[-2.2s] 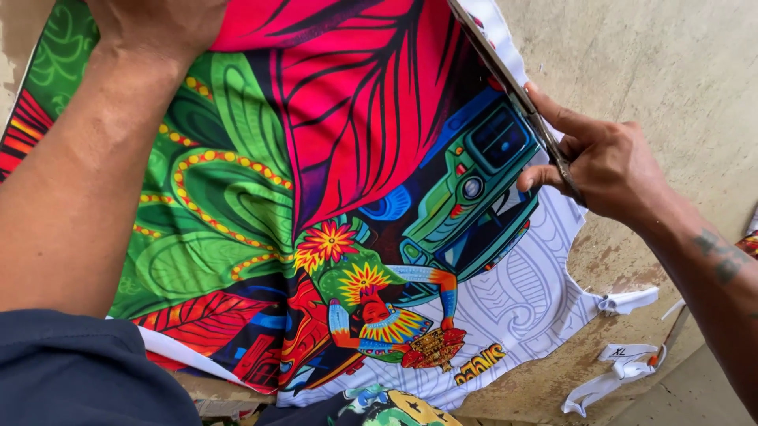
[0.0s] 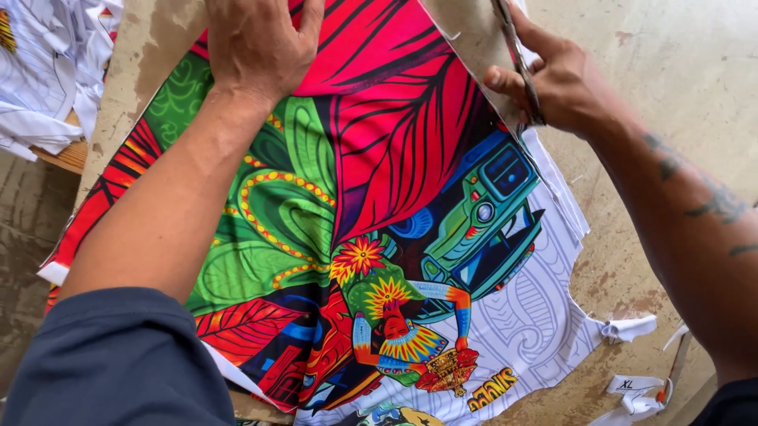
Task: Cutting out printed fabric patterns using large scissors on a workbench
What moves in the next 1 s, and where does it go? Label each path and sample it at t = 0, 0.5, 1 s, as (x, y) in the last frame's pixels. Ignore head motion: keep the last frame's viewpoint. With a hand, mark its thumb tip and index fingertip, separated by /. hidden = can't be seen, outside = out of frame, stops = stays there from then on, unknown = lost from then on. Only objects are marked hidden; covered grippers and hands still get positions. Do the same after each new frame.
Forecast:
large metal scissors: (519, 59) (614, 319) outside
white fabric strip with red edge: (554, 180) (646, 281) outside
right hand: (490, 80)/(509, 9) (586, 354)/(614, 309) outside

